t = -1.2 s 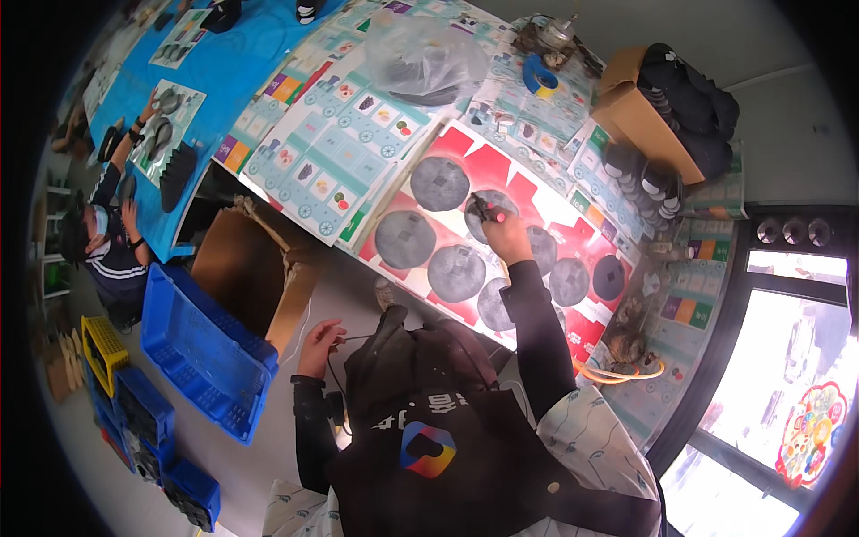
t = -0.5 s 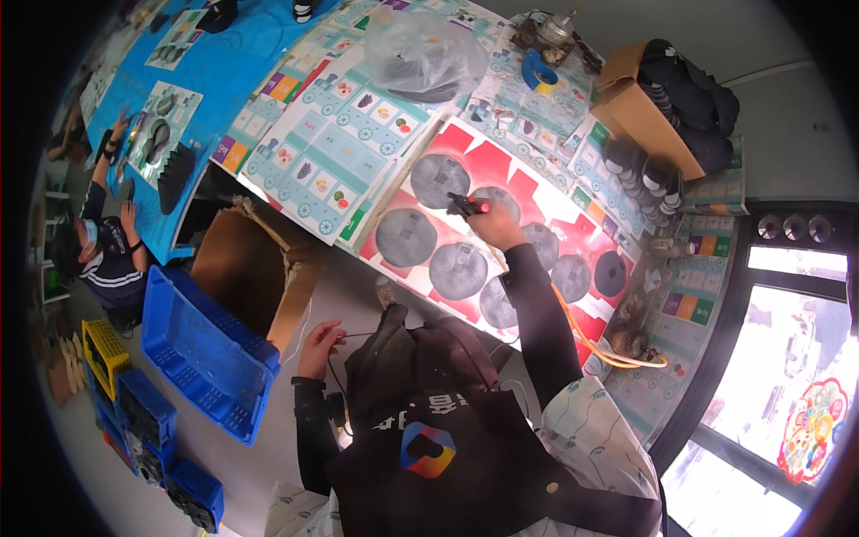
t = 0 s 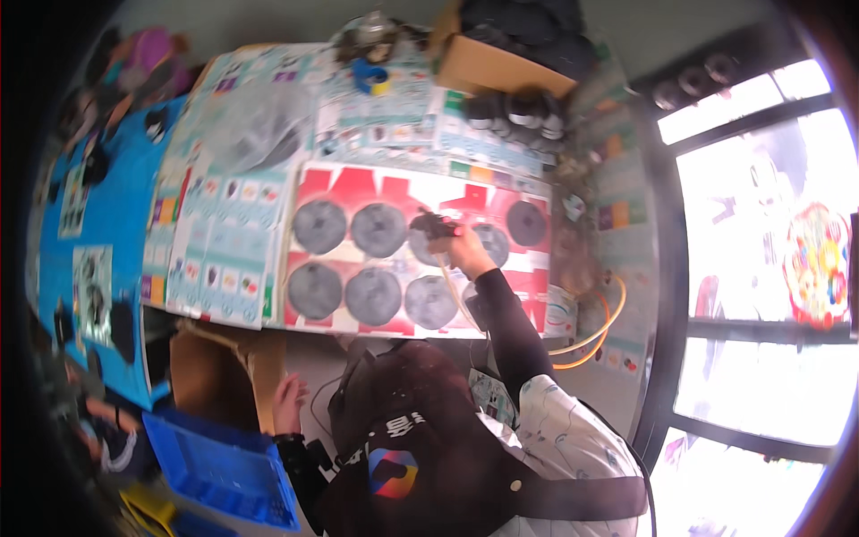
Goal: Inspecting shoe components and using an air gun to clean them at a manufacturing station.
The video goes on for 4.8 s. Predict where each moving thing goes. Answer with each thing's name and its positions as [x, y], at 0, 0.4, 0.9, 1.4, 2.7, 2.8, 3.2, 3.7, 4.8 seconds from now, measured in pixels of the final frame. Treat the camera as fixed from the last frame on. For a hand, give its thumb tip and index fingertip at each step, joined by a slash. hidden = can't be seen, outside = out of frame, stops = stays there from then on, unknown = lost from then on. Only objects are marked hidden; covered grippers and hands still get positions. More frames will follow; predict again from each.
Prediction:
black and red air spray gun with hose: [435, 226] [568, 239] [567, 235] [555, 236] [566, 246] [557, 246] [560, 247] [574, 252] [536, 301]
left hand: [294, 379]/[297, 372] [317, 353]/[320, 346] [340, 352]/[341, 344] [344, 351]/[347, 343] [346, 349]/[350, 342] [347, 350]/[351, 344] [346, 351]/[349, 344] [346, 353]/[349, 346] [307, 329]/[302, 320]
right hand: [435, 242]/[436, 237] [565, 244]/[559, 246] [566, 239]/[562, 240] [557, 244]/[554, 245] [571, 251]/[567, 251] [557, 254]/[552, 257] [559, 249]/[555, 252] [573, 255]/[572, 250] [531, 312]/[541, 294]

